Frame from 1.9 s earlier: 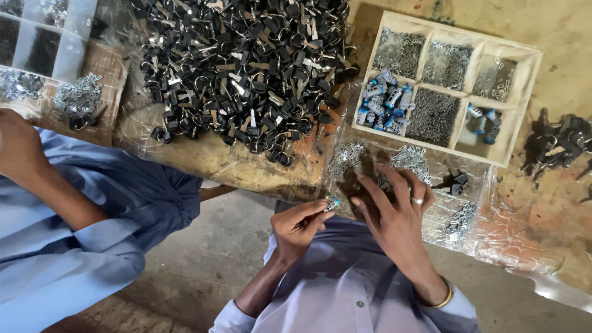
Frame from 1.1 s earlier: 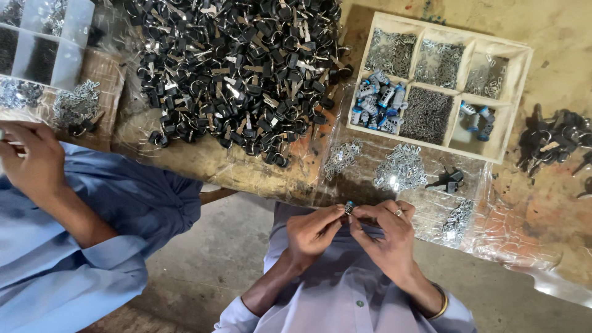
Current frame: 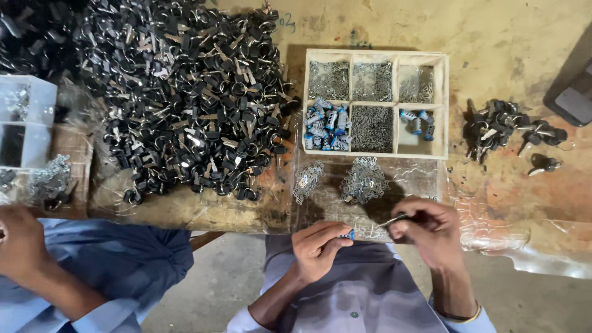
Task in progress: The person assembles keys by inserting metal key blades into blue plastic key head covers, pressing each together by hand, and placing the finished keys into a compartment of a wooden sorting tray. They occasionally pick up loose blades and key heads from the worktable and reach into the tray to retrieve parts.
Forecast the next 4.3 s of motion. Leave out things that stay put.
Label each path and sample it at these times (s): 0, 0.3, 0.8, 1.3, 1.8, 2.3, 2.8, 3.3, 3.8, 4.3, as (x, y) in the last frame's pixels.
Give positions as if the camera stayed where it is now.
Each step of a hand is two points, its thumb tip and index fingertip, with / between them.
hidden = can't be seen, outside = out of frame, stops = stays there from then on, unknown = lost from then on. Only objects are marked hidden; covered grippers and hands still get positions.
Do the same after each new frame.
blue-capped lock cylinder: (348, 235) (346, 234) (382, 266) hidden hidden hidden (569, 179) stops
black-headed keys on a ring: (407, 219) (381, 229) (407, 253) hidden hidden hidden (556, 182) stops
black-headed keys on a ring: (544, 164) (544, 164) (544, 164) (540, 163) (536, 163) (533, 162) (437, 185) (421, 183) (405, 181) (405, 181)
blue-capped lock cylinder: hidden hidden hidden hidden hidden hidden (415, 120) (347, 126) (348, 113) (346, 120)
left hand: (344, 235)/(346, 226) (343, 236)/(343, 228) (356, 276)/(347, 247) (354, 263)/(351, 241) (378, 154)/(380, 142) (407, 132)/(414, 129) (425, 126)/(412, 124) (353, 133)/(352, 120) (347, 121)/(349, 105) (343, 129)/(345, 113)
right hand: (396, 224)/(398, 208) (374, 236)/(376, 224) (397, 255)/(397, 250) (516, 167)/(527, 149) (523, 168)/(533, 145) (551, 171)/(553, 163) (443, 195)/(450, 182) (407, 167)/(405, 157) (427, 15)/(424, 8) outside/(464, 9)

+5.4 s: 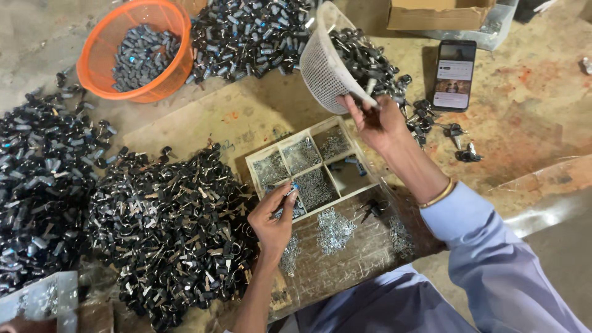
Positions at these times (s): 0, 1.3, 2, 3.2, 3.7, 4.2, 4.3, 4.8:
blue-capped lock cylinder: (291, 188) (292, 188) (293, 188) (291, 190) (281, 174) (263, 163) (262, 163) (272, 178)
white plastic basket: (335, 63) (401, 129) (417, 112) outside outside outside outside hidden
heap of black-headed keys: (368, 67) (425, 92) (412, 114) stops
left hand: (293, 195)/(288, 183) (293, 195)/(288, 184) (295, 195)/(290, 185) (291, 197)/(286, 188) (282, 181)/(276, 172) (268, 169)/(260, 161) (265, 170)/(257, 162) (273, 184)/(265, 174)
right hand: (374, 91)/(359, 95) (477, 163)/(466, 166) (470, 140)/(468, 144) outside unknown

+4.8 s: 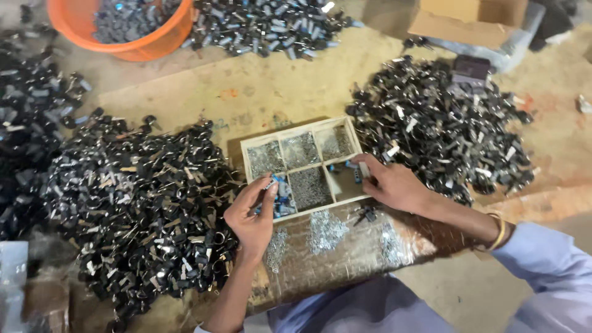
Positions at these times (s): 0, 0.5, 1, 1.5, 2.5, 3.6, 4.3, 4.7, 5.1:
blue-capped lock cylinder: (272, 181) (283, 187) (284, 186) (298, 196) (288, 189) (294, 177) stops
heap of black-headed keys: (439, 128) (430, 143) (436, 136) (435, 126) stops
left hand: (273, 188)/(266, 177) (283, 196)/(277, 184) (286, 194)/(279, 182) (298, 202)/(290, 187) (289, 197)/(284, 184) (292, 184)/(288, 175) stops
right hand: (362, 182)/(355, 155) (423, 119)/(437, 89) (409, 182)/(422, 141) (377, 226)/(376, 214) (353, 209)/(344, 195) (311, 170)/(305, 164) (308, 167)/(308, 162) (308, 177)/(305, 168) (310, 168)/(310, 162)

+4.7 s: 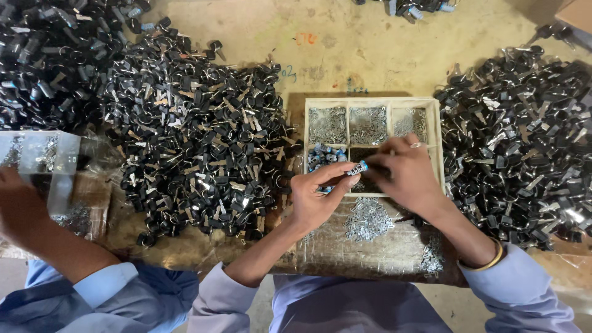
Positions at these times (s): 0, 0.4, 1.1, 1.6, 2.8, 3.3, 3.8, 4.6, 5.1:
right hand: (371, 171)/(371, 160) (377, 162)/(381, 156) (375, 171)/(371, 164) (371, 172)/(364, 164) (377, 169)/(372, 163) (371, 175)/(366, 166) (372, 176)/(364, 168) (375, 162)/(380, 158) (366, 177)/(357, 171)

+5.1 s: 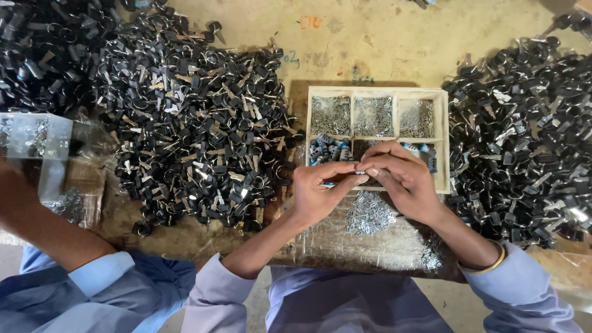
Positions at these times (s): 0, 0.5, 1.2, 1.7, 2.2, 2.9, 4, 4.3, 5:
blue-capped lock cylinder: (361, 171) (365, 166) (369, 169) (368, 171) (369, 170) (370, 170) (368, 168) (367, 171) (347, 266)
left hand: (360, 177)/(359, 163) (358, 175)/(358, 161) (361, 175)/(360, 163) (364, 179)/(363, 165) (360, 179)/(359, 166) (360, 178)/(360, 167) (360, 177)/(359, 167) (359, 179)/(358, 169) (339, 270)/(334, 264)
right hand: (369, 172)/(361, 166) (380, 160)/(375, 147) (375, 162)/(371, 159) (371, 167)/(372, 161) (377, 165)/(371, 160) (380, 163)/(382, 156) (385, 165)/(376, 156) (390, 176)/(386, 164) (421, 228)/(418, 214)

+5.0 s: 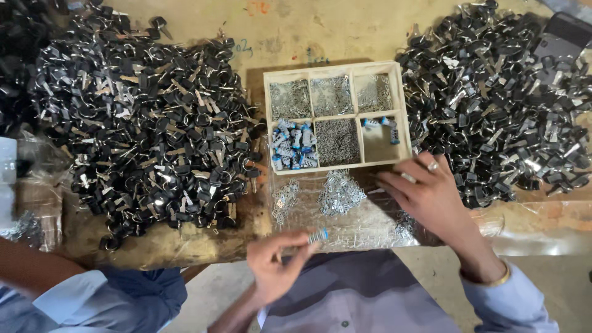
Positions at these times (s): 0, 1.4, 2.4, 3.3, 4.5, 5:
blue-capped lock cylinder: (318, 237) (272, 262) (273, 262) (277, 265) (267, 261) (274, 260)
left hand: (312, 242)/(305, 236) (275, 270)/(262, 265) (274, 270)/(262, 265) (279, 273)/(267, 268) (270, 268)/(259, 266) (276, 267)/(264, 258)
right hand: (386, 190)/(381, 176) (276, 227)/(265, 198) (288, 227)/(284, 203) (294, 240)/(292, 225) (293, 260)/(291, 246) (300, 260)/(293, 242)

